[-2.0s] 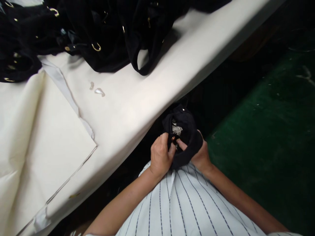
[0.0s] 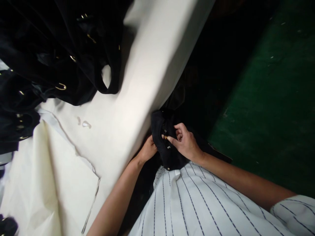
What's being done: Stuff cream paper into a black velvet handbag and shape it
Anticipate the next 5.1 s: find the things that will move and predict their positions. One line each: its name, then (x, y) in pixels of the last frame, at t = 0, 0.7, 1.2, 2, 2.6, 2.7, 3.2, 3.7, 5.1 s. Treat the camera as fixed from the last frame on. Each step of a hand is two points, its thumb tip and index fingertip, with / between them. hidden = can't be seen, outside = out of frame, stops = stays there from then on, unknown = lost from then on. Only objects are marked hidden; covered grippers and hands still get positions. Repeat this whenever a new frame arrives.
black velvet handbag: (166, 139) (172, 140) (174, 138) (169, 142) (168, 144) (168, 144) (167, 143) (162, 145) (162, 151)
left hand: (167, 136)/(163, 142) (176, 136)/(166, 137) (169, 134)/(168, 126) (167, 139)/(160, 144) (163, 146)/(165, 141) (163, 146)/(165, 141) (162, 144)/(165, 141) (160, 145)/(162, 146) (158, 147)/(159, 146)
right hand: (169, 137)/(173, 130) (176, 135)/(179, 130) (177, 134)/(180, 128) (174, 135)/(177, 132) (173, 142)/(177, 137) (173, 142)/(177, 138) (170, 142)/(176, 138) (168, 145)/(169, 144) (161, 150)/(163, 150)

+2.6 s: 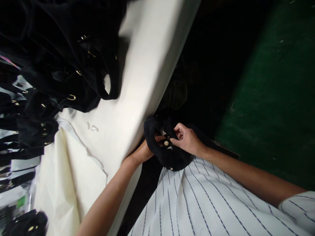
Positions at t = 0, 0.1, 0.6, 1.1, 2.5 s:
black velvet handbag: (166, 142) (166, 142) (166, 140) (161, 143) (161, 148)
left hand: (162, 144)/(165, 139) (162, 143)/(165, 139) (162, 142)/(164, 139) (159, 143)/(161, 144) (158, 145)/(159, 144)
right hand: (171, 139)/(175, 134) (171, 140)/(175, 135) (169, 140)/(174, 135) (167, 142)/(166, 142) (160, 148)/(162, 147)

